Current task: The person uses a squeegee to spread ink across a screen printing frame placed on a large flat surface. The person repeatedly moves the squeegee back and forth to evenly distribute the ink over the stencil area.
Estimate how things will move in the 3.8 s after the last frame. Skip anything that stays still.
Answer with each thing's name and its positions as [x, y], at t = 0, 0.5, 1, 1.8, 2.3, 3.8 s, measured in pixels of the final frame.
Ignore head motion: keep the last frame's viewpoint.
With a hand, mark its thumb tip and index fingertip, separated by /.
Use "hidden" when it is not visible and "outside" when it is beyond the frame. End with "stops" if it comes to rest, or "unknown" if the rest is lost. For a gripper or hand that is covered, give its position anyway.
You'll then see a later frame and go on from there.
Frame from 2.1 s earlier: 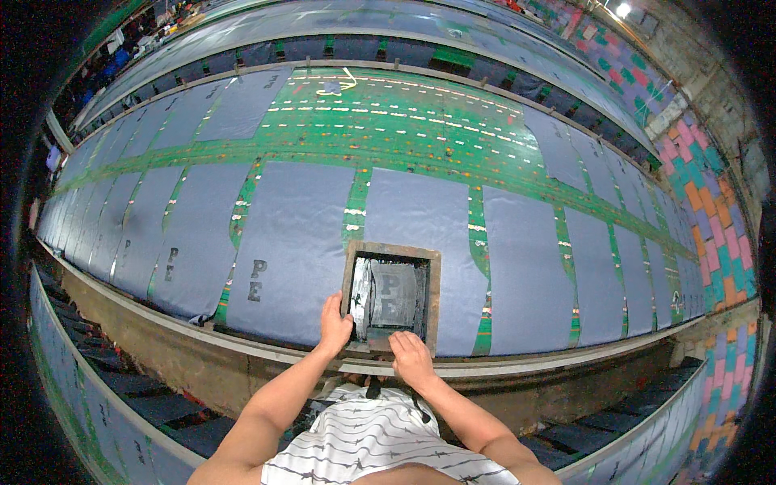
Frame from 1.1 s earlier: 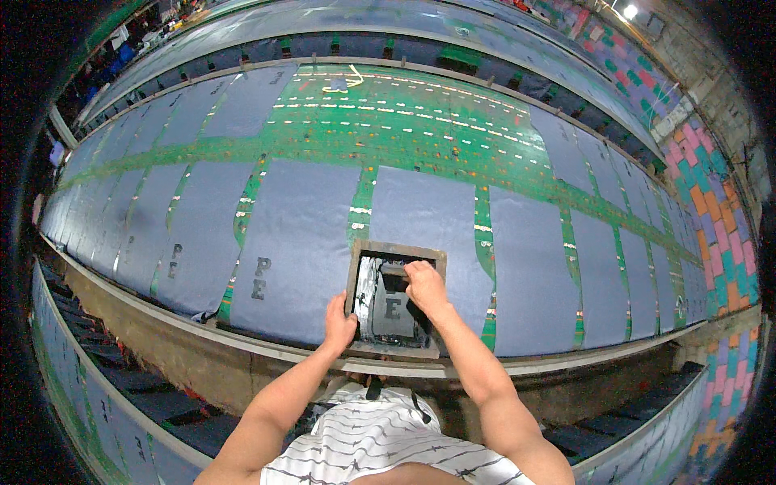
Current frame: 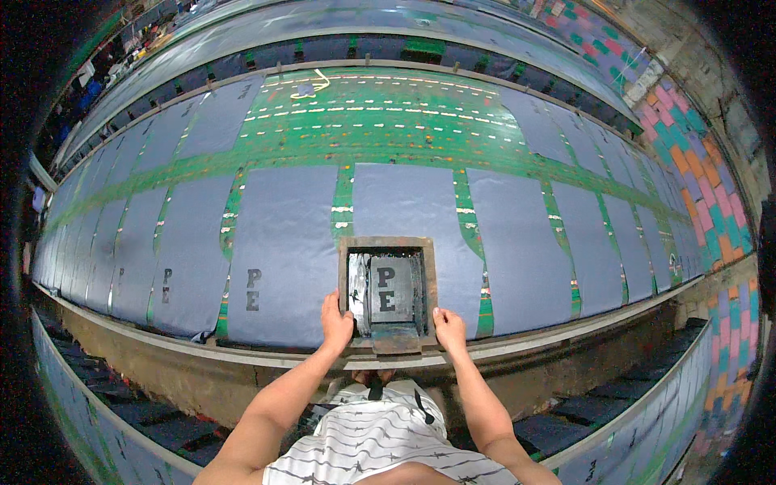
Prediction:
wooden screen printing frame: [387, 295] [421, 279] [498, 276] [505, 283] stops
left hand: [346, 314]/[336, 291] [375, 303]/[366, 278] [464, 302]/[454, 279] [474, 308]/[462, 287] stops
right hand: [434, 309]/[440, 310] [465, 302]/[470, 300] [530, 296]/[532, 294] [535, 301]/[538, 298] stops

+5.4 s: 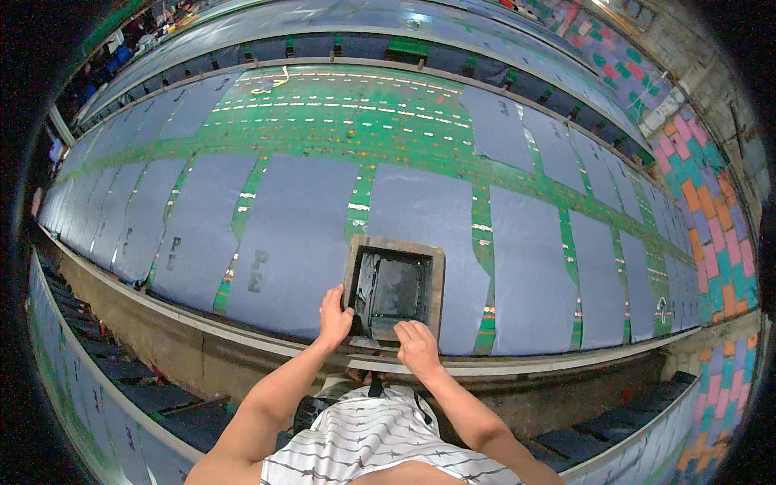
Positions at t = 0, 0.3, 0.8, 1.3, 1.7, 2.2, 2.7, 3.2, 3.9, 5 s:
wooden screen printing frame: [393, 292] [393, 288] [394, 289] [392, 290] [391, 290] [394, 290] [499, 294] [512, 302] stops
small flat squeegee: [392, 331] [398, 281] [402, 254] [392, 319] [389, 336] [494, 342] stops
left hand: [347, 309]/[341, 285] [348, 306]/[341, 282] [349, 306]/[342, 283] [347, 307]/[340, 283] [347, 306]/[339, 282] [349, 307]/[341, 281] [456, 313]/[449, 288] [475, 321]/[470, 298] stops
right hand: [400, 341]/[397, 327] [404, 290]/[399, 275] [410, 260]/[408, 251] [403, 330]/[397, 316] [399, 345]/[410, 323] [433, 315]/[443, 315] [530, 314]/[531, 313] [539, 322]/[541, 320] [537, 323]/[539, 321] [535, 338]/[541, 322]

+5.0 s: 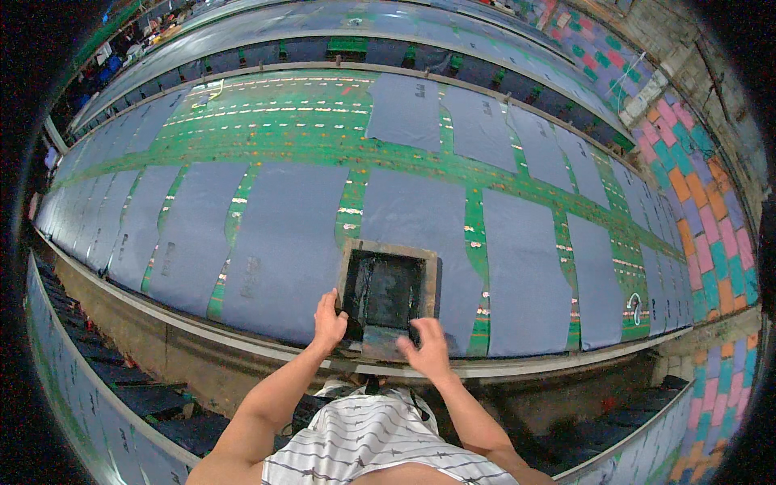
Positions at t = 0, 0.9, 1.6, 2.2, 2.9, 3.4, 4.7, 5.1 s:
wooden screen printing frame: [387, 297] [386, 298] [387, 296] [387, 297] [386, 299] [388, 299] [527, 306] [527, 309]
small flat squeegee: [384, 344] [375, 340] [393, 271] [391, 278] [385, 346] [522, 347] stops
left hand: [341, 314]/[333, 290] [341, 313]/[334, 289] [342, 314]/[334, 291] [341, 315]/[333, 291] [341, 313]/[333, 289] [342, 312]/[334, 288] [470, 322]/[465, 298] [471, 325]/[466, 302]
right hand: [402, 341]/[415, 322] [383, 351]/[378, 335] [403, 279]/[397, 267] [399, 287]/[394, 278] [389, 357]/[394, 338] [425, 326]/[433, 324] [536, 325]/[539, 322] [536, 330]/[539, 327]

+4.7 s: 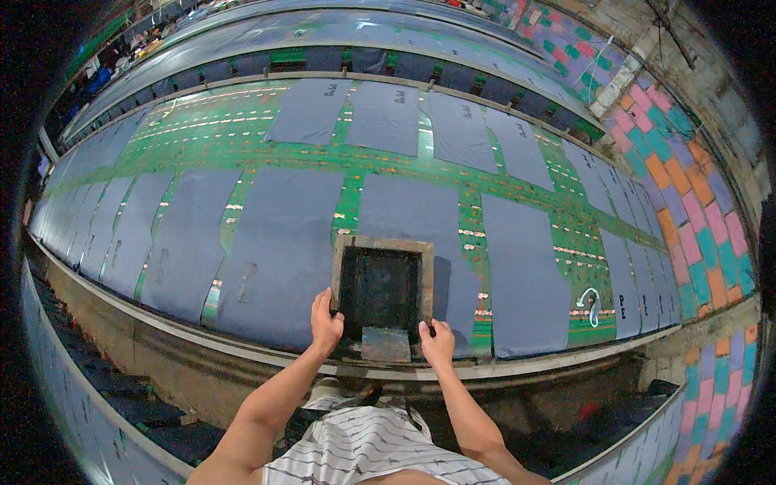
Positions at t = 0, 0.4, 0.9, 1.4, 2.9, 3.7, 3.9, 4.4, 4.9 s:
wooden screen printing frame: [382, 296] [387, 301] [385, 301] [384, 300] [345, 295] [373, 296] [381, 300] stops
small flat squeegee: [386, 344] [386, 344] [386, 344] [386, 344] [386, 344] [381, 345] [384, 347] [392, 307] [371, 267]
left hand: [336, 315]/[327, 288] [340, 319]/[333, 293] [338, 319]/[331, 293] [340, 318]/[331, 293] [255, 348]/[264, 339] [334, 317]/[329, 302] [343, 311]/[330, 291] [340, 315]/[331, 291] [337, 317]/[332, 292]
right hand: [420, 323]/[433, 320] [424, 329]/[435, 327] [420, 330]/[433, 326] [421, 329]/[432, 325] [264, 338]/[271, 329] [377, 366]/[379, 344] [387, 366]/[386, 345] [399, 317]/[397, 306] [375, 274]/[374, 267]

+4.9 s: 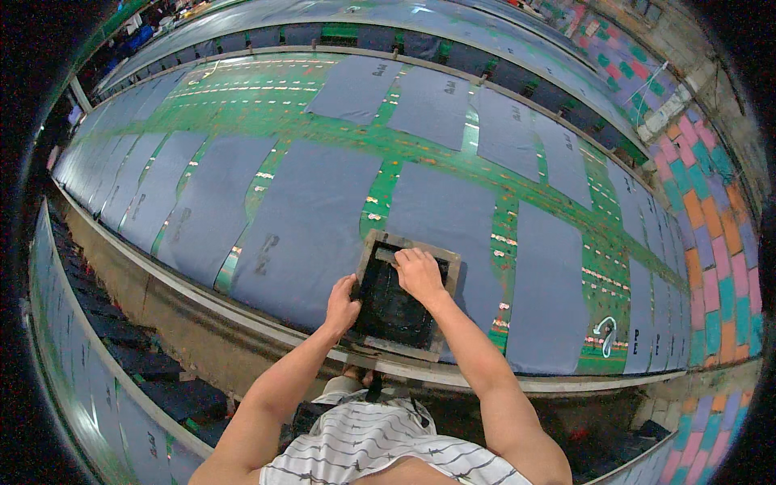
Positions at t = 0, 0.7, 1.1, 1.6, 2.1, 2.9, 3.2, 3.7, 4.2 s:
small flat squeegee: [396, 257] [372, 323] [384, 313] [376, 318] [408, 318] [405, 313] [411, 293] [398, 341] [387, 297]
right hand: [400, 265]/[399, 258] [389, 322]/[377, 319] [396, 312]/[386, 311] [387, 316]/[374, 315] [423, 321]/[409, 316] [420, 321]/[414, 311] [423, 303]/[420, 294] [408, 353]/[402, 340] [395, 314]/[393, 298]

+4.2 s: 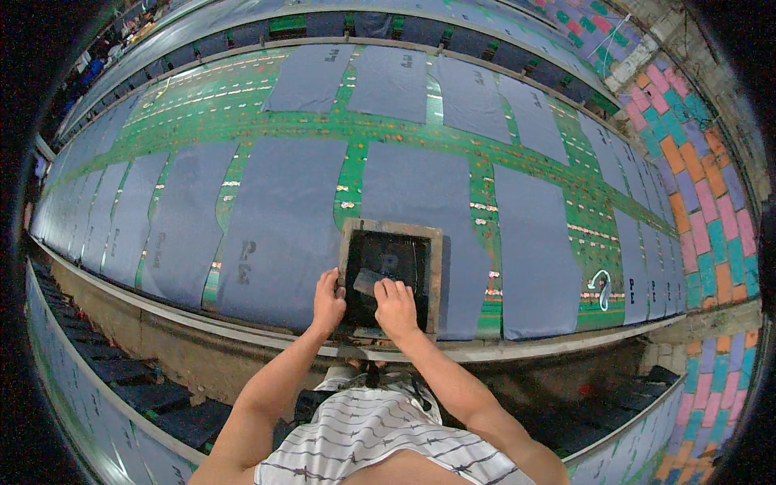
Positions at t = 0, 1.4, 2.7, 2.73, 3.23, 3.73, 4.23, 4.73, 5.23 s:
wooden screen printing frame: [389, 279] [390, 278] [443, 274] [454, 276] [523, 283] stops
small flat squeegee: [375, 285] [390, 322] [525, 327] [525, 327] [525, 327] [525, 327] [525, 327] [523, 326] [527, 307]
left hand: [340, 290]/[336, 269] [340, 288]/[336, 269] [392, 291]/[385, 262] [403, 292]/[397, 264] [487, 300]/[484, 275] [486, 303]/[482, 279] stops
right hand: [386, 300]/[381, 285] [398, 336]/[393, 318] [479, 307]/[484, 302] [489, 307]/[494, 302] [551, 307]/[551, 305] [547, 313]/[548, 307] [543, 312]/[546, 307] [541, 332]/[546, 315] [541, 315]/[540, 306]

